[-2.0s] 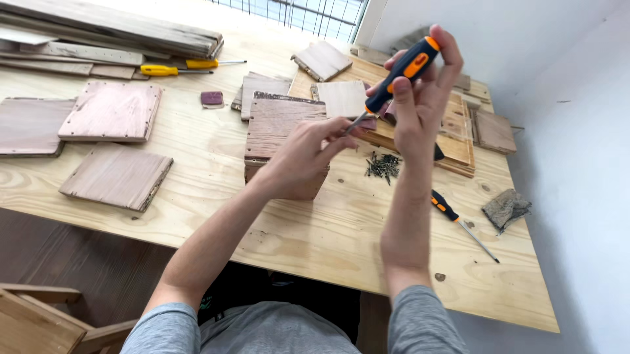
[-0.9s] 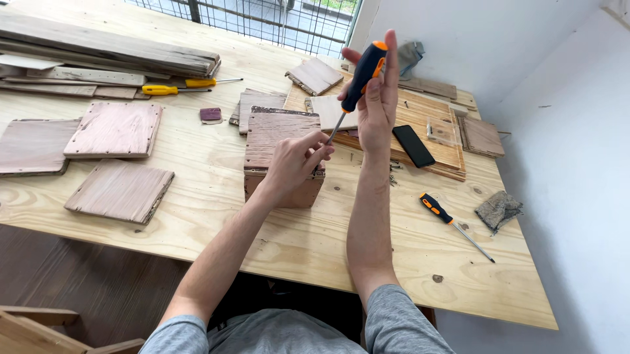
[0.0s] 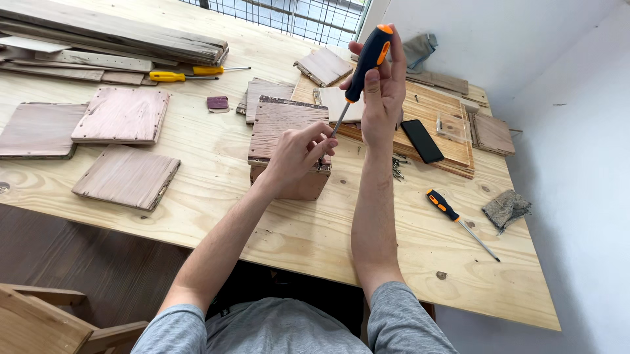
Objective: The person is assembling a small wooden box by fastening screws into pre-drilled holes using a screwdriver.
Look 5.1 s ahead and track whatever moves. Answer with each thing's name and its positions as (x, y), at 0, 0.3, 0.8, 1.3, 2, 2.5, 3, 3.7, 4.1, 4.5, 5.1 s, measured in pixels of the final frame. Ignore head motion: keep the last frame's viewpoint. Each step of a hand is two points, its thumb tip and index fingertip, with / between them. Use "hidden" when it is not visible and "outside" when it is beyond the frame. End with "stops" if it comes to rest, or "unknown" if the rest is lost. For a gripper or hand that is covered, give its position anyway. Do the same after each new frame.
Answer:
navy and orange screwdriver: (358, 85) (358, 81) (387, 77) (389, 81) (382, 82) (361, 84) (356, 88) (359, 87) (357, 90) (357, 93) (354, 101)
left hand: (335, 139)/(328, 144) (341, 160)/(331, 142) (323, 166)/(317, 164) (325, 159)/(316, 156) (325, 160)/(318, 160) (320, 165)/(315, 163) (318, 165)/(317, 164) (300, 145)/(284, 123) (299, 174)/(270, 123) (301, 134)/(276, 118) (310, 134)/(291, 103)
right hand: (373, 70)/(393, 30) (370, 69)/(390, 32) (403, 66)/(432, 38) (410, 69)/(435, 41) (402, 67)/(431, 42) (378, 71)/(401, 39) (353, 81)/(402, 44) (363, 79)/(403, 35) (366, 78)/(398, 31) (368, 77)/(396, 38) (357, 89)/(380, 55)

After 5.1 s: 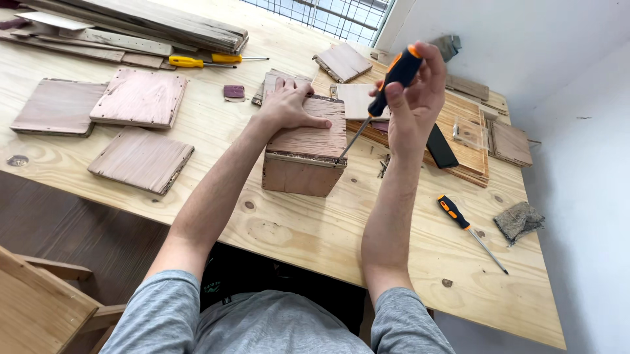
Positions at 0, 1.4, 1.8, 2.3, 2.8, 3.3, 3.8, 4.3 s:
right hand: (390, 83)/(417, 49) (406, 69)/(385, 32) (427, 70)/(370, 63) (418, 69)/(368, 75) (398, 75)/(368, 71) (387, 75)/(382, 58) (412, 71)/(388, 54) (402, 66)/(382, 69)

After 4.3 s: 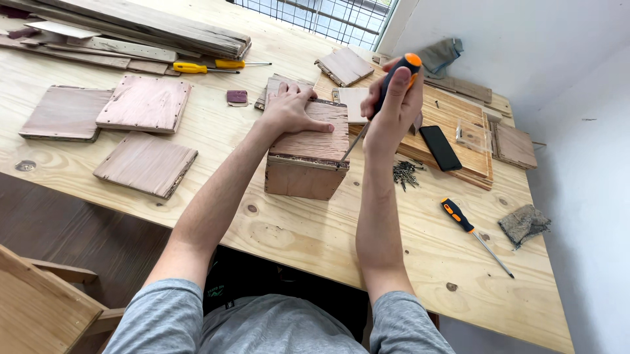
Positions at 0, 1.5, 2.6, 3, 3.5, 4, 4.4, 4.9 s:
navy and orange screwdriver: (384, 98) (402, 235) (402, 235) (389, 224) (424, 199) (417, 87) (350, 64) (341, 69)
small wooden box: (302, 179) (317, 174) (305, 178) stops
small dark screw: hidden hidden (364, 206) hidden hidden hidden (301, 153) (298, 155)
left hand: (334, 131)/(316, 98) (338, 128)/(322, 96) (361, 210)/(360, 198) (316, 175)/(323, 167) (305, 155)/(308, 151) (306, 157)/(308, 155) (306, 158)/(304, 152) (304, 162)/(300, 155)
right hand: (407, 70)/(387, 74) (408, 221)/(404, 222) (365, 209)/(365, 202) (376, 229)/(382, 203) (427, 208)/(439, 191) (454, 66)/(470, 31) (378, 41)/(386, 11) (374, 50)/(379, 13)

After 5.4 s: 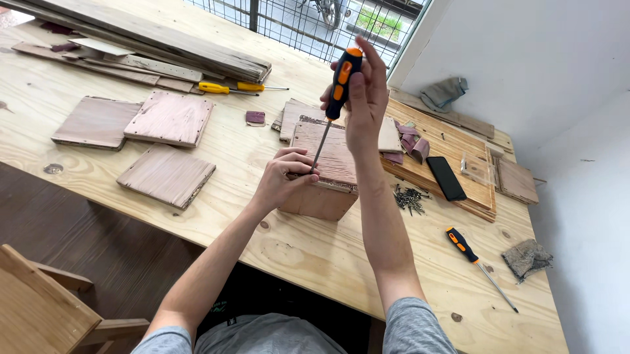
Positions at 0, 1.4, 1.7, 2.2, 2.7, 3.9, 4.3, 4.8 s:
navy and orange screwdriver: (338, 98) (324, 110) (330, 102) (322, 99) (322, 109) (332, 108) (338, 111) (331, 104)
left hand: (319, 178)/(318, 173) (341, 149)/(340, 131) (343, 152)/(332, 134) (342, 153)/(337, 132) (342, 153)/(338, 132) (343, 155)/(337, 129) (343, 154)/(334, 131) (310, 153)/(320, 163)
right hand: (358, 74)/(361, 41) (307, 98)/(322, 65) (316, 84)/(328, 61) (332, 69)/(323, 46) (319, 74)/(318, 58) (344, 80)/(337, 55) (343, 82)/(356, 62) (341, 75)/(343, 53)

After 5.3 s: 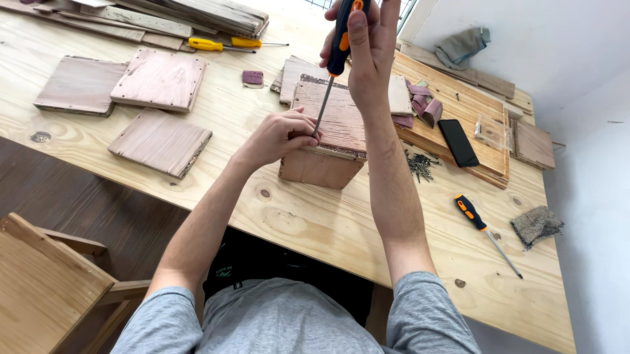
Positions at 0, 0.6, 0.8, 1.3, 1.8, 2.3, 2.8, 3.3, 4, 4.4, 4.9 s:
navy and orange screwdriver: (339, 53) (333, 47) (329, 46) (322, 51) (330, 47) (332, 51) (331, 53) (339, 56) (388, 138) (357, 206) (413, 150)
small wooden box: (319, 169) (319, 169) (319, 169) (319, 169) (318, 170) (319, 169) (322, 169) (324, 171) (324, 172) (313, 181) (319, 162)
plywood lid panel with dark edges: (331, 118) (331, 118) (331, 118) (331, 118) (326, 120) (327, 118) (328, 118) (333, 120) (333, 121) (324, 128) (345, 120)
small dark screw: (314, 137) (305, 128) (301, 128) (303, 131) (395, 107) stops
left hand: (317, 142)/(313, 142) (311, 132)/(302, 131) (307, 134)/(296, 134) (308, 137)/(296, 136) (306, 93)/(300, 77) (303, 86)/(304, 73) (309, 80)/(315, 78) (312, 83)/(320, 78) (307, 87)/(312, 80) (285, 113)/(269, 107) (332, 186)/(337, 175)
right hand: (358, 14)/outside (351, 7)/outside (350, 5)/outside (317, 6)/(342, 0) (357, 9)/outside (356, 13)/outside (359, 19)/outside (367, 21)/(363, 8) (352, 130)/(369, 115) (323, 209)/(358, 157) (393, 141)/(400, 131)

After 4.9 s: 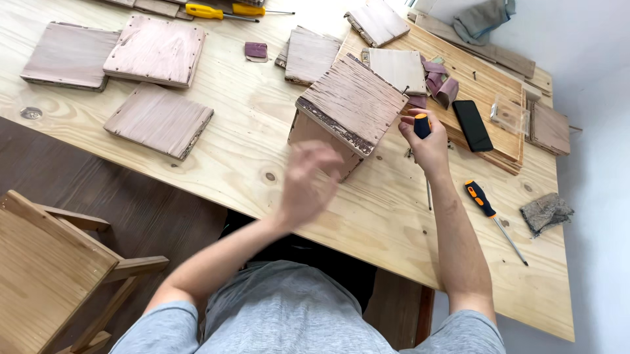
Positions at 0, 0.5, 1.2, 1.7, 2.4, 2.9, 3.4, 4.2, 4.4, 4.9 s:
navy and orange screwdriver: (423, 134) (409, 140) (401, 147) (401, 187) (409, 189) (409, 189) (409, 189) (390, 179) (425, 154) (424, 131)
small wooden box: (321, 144) (321, 144) (331, 150) (338, 142) (339, 145) (334, 152) stops
plywood lid panel with dark edges: (353, 102) (357, 100) (357, 103) (376, 96) (384, 94) (368, 93) stops
left hand: (338, 172)/(343, 162) (322, 120)/(317, 76) (317, 122)/(315, 84) (308, 97)/(306, 83) (328, 123)/(310, 83) (322, 107)/(336, 104) (302, 108)/(319, 100) (339, 122)/(339, 115) stops
right hand: (402, 123)/(410, 112) (381, 137)/(406, 104) (374, 146)/(400, 110) (386, 185)/(390, 170) (406, 149)/(410, 147) (342, 119)/(336, 118) (337, 119)/(331, 110) (387, 186)/(380, 171) (424, 146)/(418, 129) (385, 135)/(406, 94)

